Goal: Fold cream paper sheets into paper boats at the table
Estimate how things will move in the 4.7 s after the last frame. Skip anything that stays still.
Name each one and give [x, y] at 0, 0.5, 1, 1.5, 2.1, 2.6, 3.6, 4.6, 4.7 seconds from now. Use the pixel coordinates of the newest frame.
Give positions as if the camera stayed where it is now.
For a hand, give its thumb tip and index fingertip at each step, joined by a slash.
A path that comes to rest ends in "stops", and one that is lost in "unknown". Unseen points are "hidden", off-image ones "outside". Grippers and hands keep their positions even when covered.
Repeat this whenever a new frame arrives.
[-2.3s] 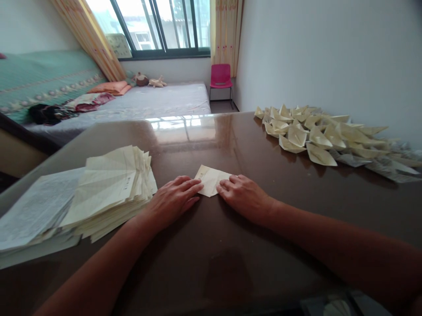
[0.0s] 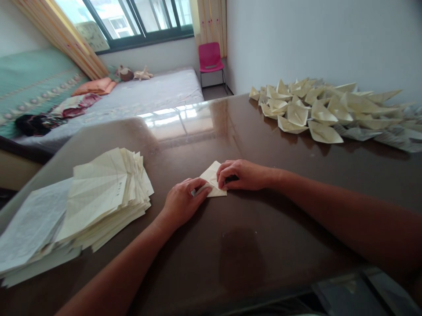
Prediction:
folded cream paper sheet: [212, 181] [212, 181] [212, 180] [212, 181] [211, 180] [212, 181] [212, 181] [206, 192] [207, 194]
left hand: [209, 188]/[207, 190] [208, 187]/[205, 179] [208, 185]/[207, 175] [211, 191]/[210, 188] [208, 198]/[214, 196] [212, 202]/[215, 189] [213, 222]/[210, 188] [196, 186]/[203, 174] [198, 184]/[206, 170]
right hand: [225, 188]/[222, 191] [225, 188]/[222, 189] [225, 191]/[215, 189] [226, 199]/[217, 193] [226, 198]/[218, 192] [226, 199]/[219, 195] [235, 192]/[224, 200] [223, 192]/[220, 190] [223, 193]/[221, 191]

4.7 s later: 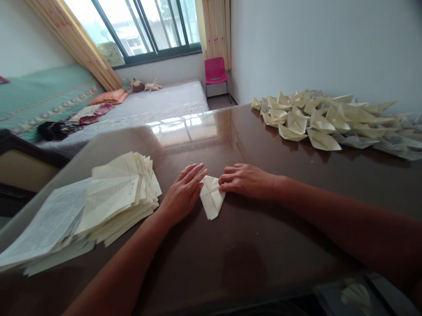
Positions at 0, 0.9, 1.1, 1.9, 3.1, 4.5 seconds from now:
folded cream paper sheet: [211, 195] [223, 197] stops
left hand: [203, 186]/[210, 173] [214, 206]/[218, 195] [219, 220]/[218, 195] [214, 210]/[217, 202] [210, 196]/[213, 192] [216, 211]/[227, 200]
right hand: [226, 195]/[224, 193] [235, 198]/[222, 194] [235, 199]/[220, 196] [244, 212]/[228, 202] [230, 191]/[236, 189] [235, 205]/[236, 206]

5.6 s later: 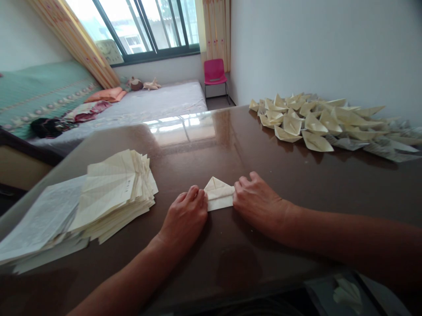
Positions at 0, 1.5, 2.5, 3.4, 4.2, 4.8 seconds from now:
folded cream paper sheet: [218, 195] [219, 192] [214, 209] [210, 210] [205, 214] [205, 219]
left hand: [202, 205]/[206, 197] [212, 197]/[214, 189] [215, 200]/[214, 190] [212, 192]/[214, 189] [211, 191]/[211, 194] [213, 193]/[211, 197]
right hand: [241, 201]/[243, 204] [227, 191]/[231, 184] [222, 197]/[220, 185] [219, 187]/[217, 189] [216, 190]/[219, 191] [217, 194]/[222, 197]

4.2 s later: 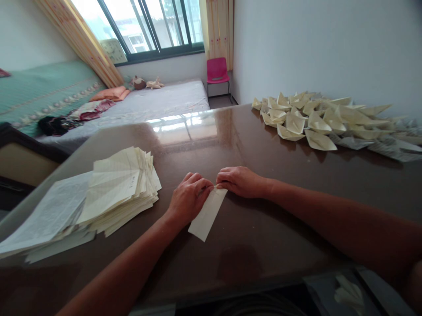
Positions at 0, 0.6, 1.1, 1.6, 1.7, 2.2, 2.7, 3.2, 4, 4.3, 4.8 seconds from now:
folded cream paper sheet: [207, 210] [207, 215] [212, 179] [223, 182] [223, 186] [227, 188] [230, 199] [233, 200] [235, 205] [233, 208] [240, 210]
left hand: [213, 188]/[213, 191] [215, 190]/[213, 194] [199, 177]/[198, 171] [207, 184]/[203, 188] [210, 186]/[208, 190] [211, 183]/[213, 179] [210, 184]/[206, 183] [214, 189]/[213, 188] [212, 191]/[212, 196] stops
right hand: [218, 186]/[221, 188] [219, 191]/[224, 194] [229, 175]/[230, 177] [221, 184]/[217, 169] [218, 186]/[213, 174] [218, 181]/[214, 178] [218, 190]/[212, 186] [219, 186]/[217, 186] [218, 190]/[222, 192] [216, 191]/[220, 192] [221, 194]/[222, 196]

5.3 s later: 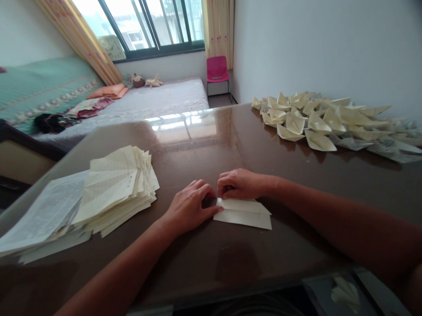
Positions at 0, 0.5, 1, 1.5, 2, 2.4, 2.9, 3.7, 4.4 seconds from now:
folded cream paper sheet: [243, 211] [246, 216] [232, 196] [233, 197] [211, 169] [216, 179] stops
left hand: [220, 208]/[213, 200] [222, 212]/[214, 203] [213, 191]/[207, 183] [214, 190]/[212, 192] [207, 185]/[203, 170] [207, 193]/[211, 190] [209, 192]/[212, 192] [204, 191]/[206, 191] [204, 180]/[204, 179]
right hand: [225, 196]/[223, 198] [236, 217]/[232, 199] [221, 193]/[213, 185] [218, 187]/[217, 188] [223, 166]/[222, 167] [230, 178]/[229, 179] [229, 187]/[231, 186] [224, 187]/[228, 190] [226, 178]/[221, 178]

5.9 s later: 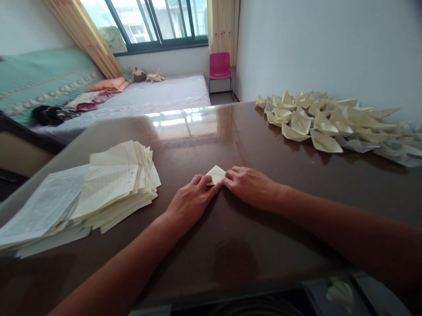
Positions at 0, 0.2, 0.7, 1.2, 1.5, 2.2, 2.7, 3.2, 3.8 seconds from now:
left hand: [211, 194]/[224, 184] [210, 195]/[222, 183] [208, 193]/[214, 183] [201, 191]/[206, 184] [199, 190]/[203, 188] [202, 191]/[208, 184] [207, 187]/[208, 170] [208, 189]/[214, 169] [209, 184]/[211, 173]
right hand: [229, 188]/[228, 187] [230, 189]/[227, 187] [235, 191]/[231, 190] [239, 190]/[239, 193] [240, 191]/[240, 194] [238, 189]/[236, 191] [238, 188]/[237, 190] [226, 182]/[217, 171] [222, 178]/[223, 177]

